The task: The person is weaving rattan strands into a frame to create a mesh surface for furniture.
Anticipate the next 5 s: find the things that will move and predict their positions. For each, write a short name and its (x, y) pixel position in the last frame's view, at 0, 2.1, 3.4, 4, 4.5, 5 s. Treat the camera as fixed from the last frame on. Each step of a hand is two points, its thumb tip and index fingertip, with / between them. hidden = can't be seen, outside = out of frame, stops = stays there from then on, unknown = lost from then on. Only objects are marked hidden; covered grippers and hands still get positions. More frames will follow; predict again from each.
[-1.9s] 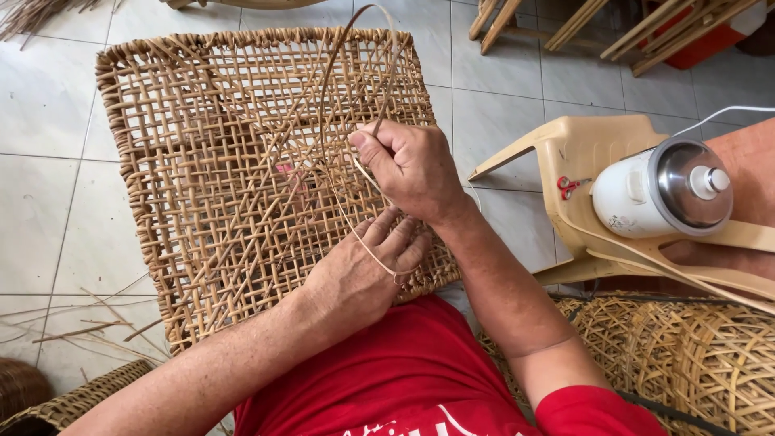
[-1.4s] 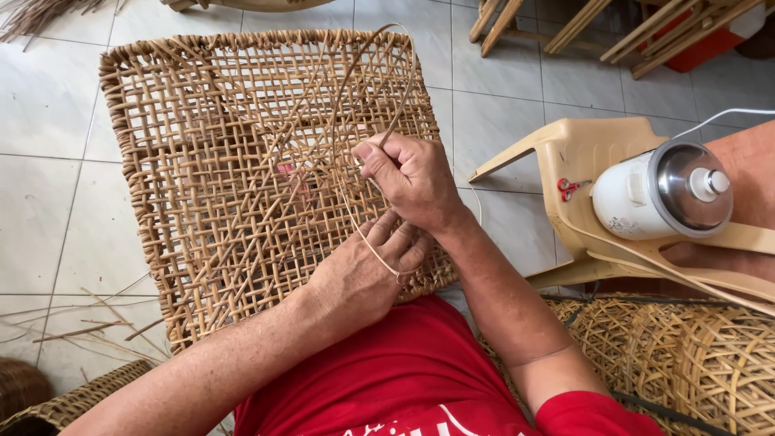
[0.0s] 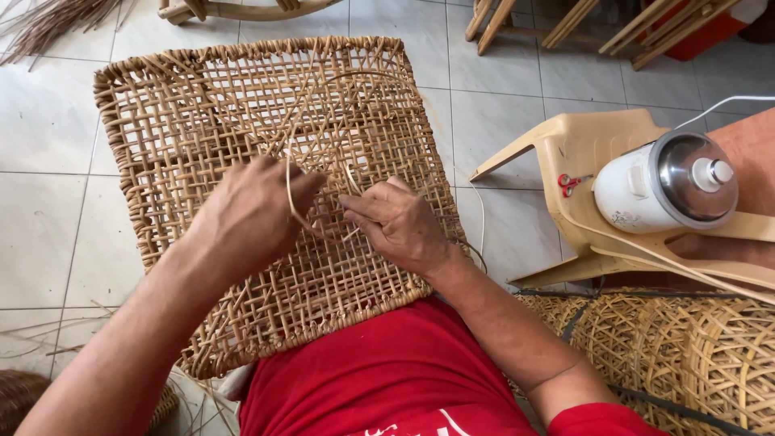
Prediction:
long thin rattan strand: (291, 151) (295, 123) (261, 116) (405, 206) (244, 76) (264, 83)
left hand: (306, 194)/(316, 183) (11, 28)/outside outside (330, 131)/(327, 135) (231, 56)/(228, 75) (190, 32)/(205, 43)
right hand: (352, 212)/(342, 202) (347, 170)/(355, 172) (350, 175)/(351, 171) (362, 168)/(352, 170) (351, 175)/(349, 166) (335, 166)/(363, 168)

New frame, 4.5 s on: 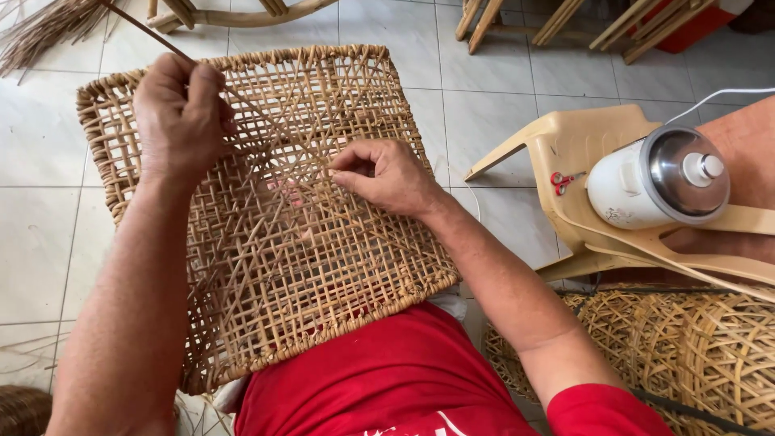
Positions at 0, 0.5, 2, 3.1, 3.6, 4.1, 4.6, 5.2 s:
long thin rattan strand: (224, 88) (244, 95) (188, 145) (181, 139) (185, 129) (159, 121) (136, 171) (257, 138)
left hand: (211, 69)/(208, 88) (165, 48)/(181, 58) (311, 165)/(322, 144) (332, 180)/(324, 184) (333, 162)/(328, 163) (317, 136)/(315, 120) (293, 133)/(269, 138) (232, 127)/(202, 118)
right hand: (339, 182)/(336, 173) (322, 174)/(351, 174) (336, 178)/(322, 147) (342, 172)/(334, 170) (344, 168)/(345, 159) (341, 180)/(338, 169) (345, 173)/(343, 177) (347, 171)/(346, 173)

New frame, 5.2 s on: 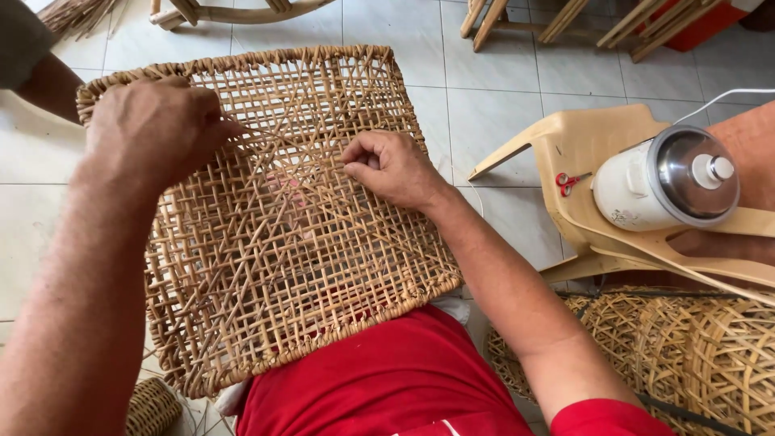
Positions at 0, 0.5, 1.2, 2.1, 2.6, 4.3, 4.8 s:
square woven rattan frame: (271, 206) (272, 199) (274, 207) (275, 208) (275, 204) (239, 240) (239, 240)
long thin rattan strand: (260, 136) (134, 195) (153, 183) (157, 194) (159, 184) (229, 138) (184, 132)
left hand: (235, 124)/(205, 114) (323, 155)/(298, 169) (315, 151)/(287, 170) (317, 156)/(296, 165) (304, 156)/(280, 174) (179, 151)/(184, 180) unknown
right hand: (351, 170)/(350, 172) (347, 170)/(346, 168) (350, 172)/(346, 173) (351, 174)/(345, 175) (353, 167)/(347, 169) (388, 137)/(373, 188) (322, 168)/(274, 129)

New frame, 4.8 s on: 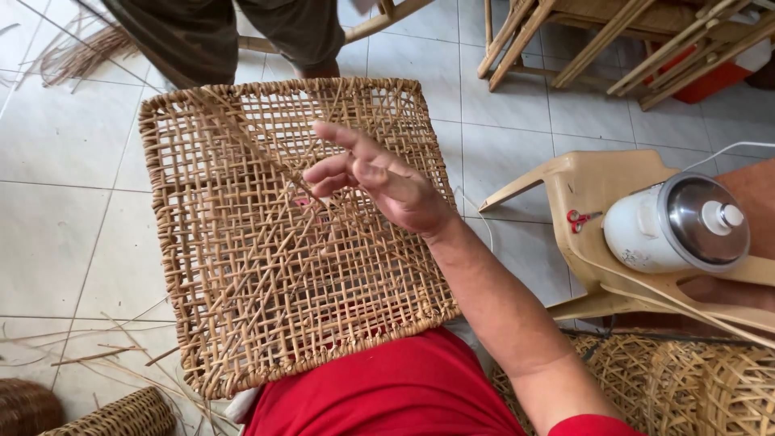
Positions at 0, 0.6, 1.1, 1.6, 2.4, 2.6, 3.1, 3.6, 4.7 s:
long thin rattan strand: (236, 131) (365, 145) (372, 91) (415, 79) (511, 253) (493, 246) (504, 174) (534, 146) (556, 183)
right hand: (355, 172)/(313, 135) (407, 174)/(385, 214) (501, 168)/(482, 194) (504, 126)/(485, 153) (394, 136)/(369, 118) (410, 131)/(386, 139) (403, 137)/(384, 148) (414, 128)/(395, 136) (455, 146)/(432, 155)

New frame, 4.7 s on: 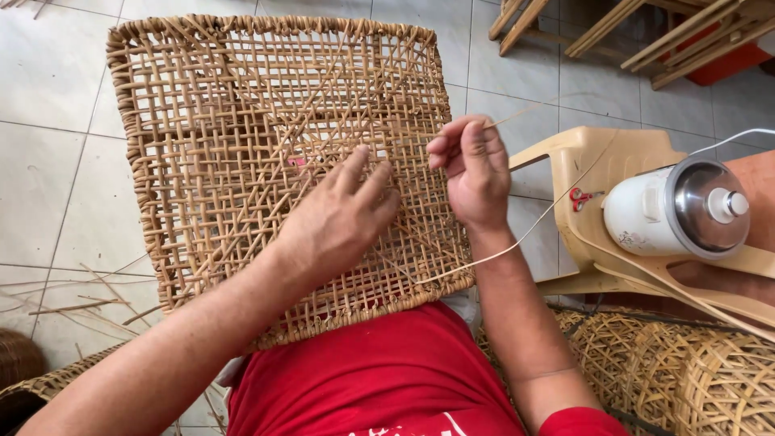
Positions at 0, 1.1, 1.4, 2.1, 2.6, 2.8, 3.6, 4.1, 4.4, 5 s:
long thin rattan strand: (581, 176) (566, 172) (570, 158) (571, 157) (572, 155) (574, 155) (599, 148) (427, 127) (334, 145) (407, 251)
left hand: (359, 216)/(399, 187) (398, 218)/(424, 181) (401, 208)/(429, 173) (398, 214)/(424, 182) (398, 222)/(424, 190) (399, 223)/(424, 190) (400, 221)/(422, 188) (405, 223)/(419, 188) (402, 222)/(418, 190) (407, 226)/(420, 192)
right hand: (476, 126)/(449, 133) (464, 131)/(438, 137) (464, 130)/(439, 134) (466, 130)/(442, 136) (465, 130)/(441, 137) (466, 130)/(442, 136) (449, 129)/(427, 139) (402, 125)/(404, 137) (374, 121)/(391, 133) (348, 113)/(369, 121)

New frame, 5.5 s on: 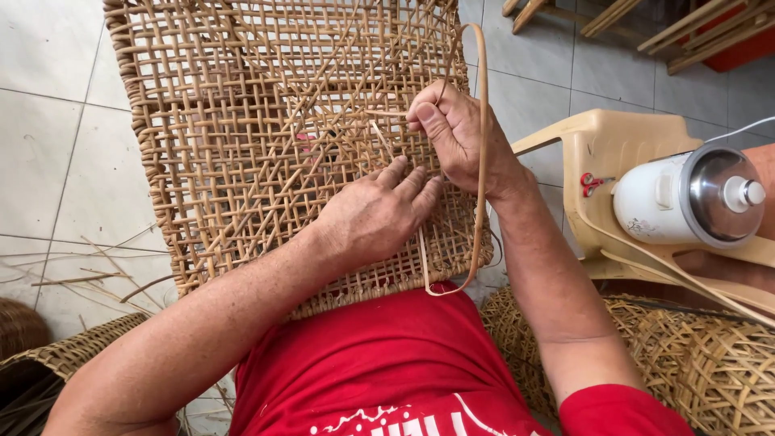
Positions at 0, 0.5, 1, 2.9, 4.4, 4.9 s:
square woven rattan frame: (300, 133) (301, 136) (302, 145) (315, 151) (305, 157) (302, 158)
long thin rattan strand: (483, 109) (504, 111) (520, 114) (446, 130) (225, 45) (133, 48)
left hand: (414, 204)/(433, 175) (414, 211)/(431, 182) (347, 117)/(364, 102) unknown
right hand: (420, 104)/(411, 123) (432, 96)/(418, 111) (429, 105)/(414, 118) (381, 117)/(384, 122) (375, 126)/(380, 128) (377, 121)/(379, 91)

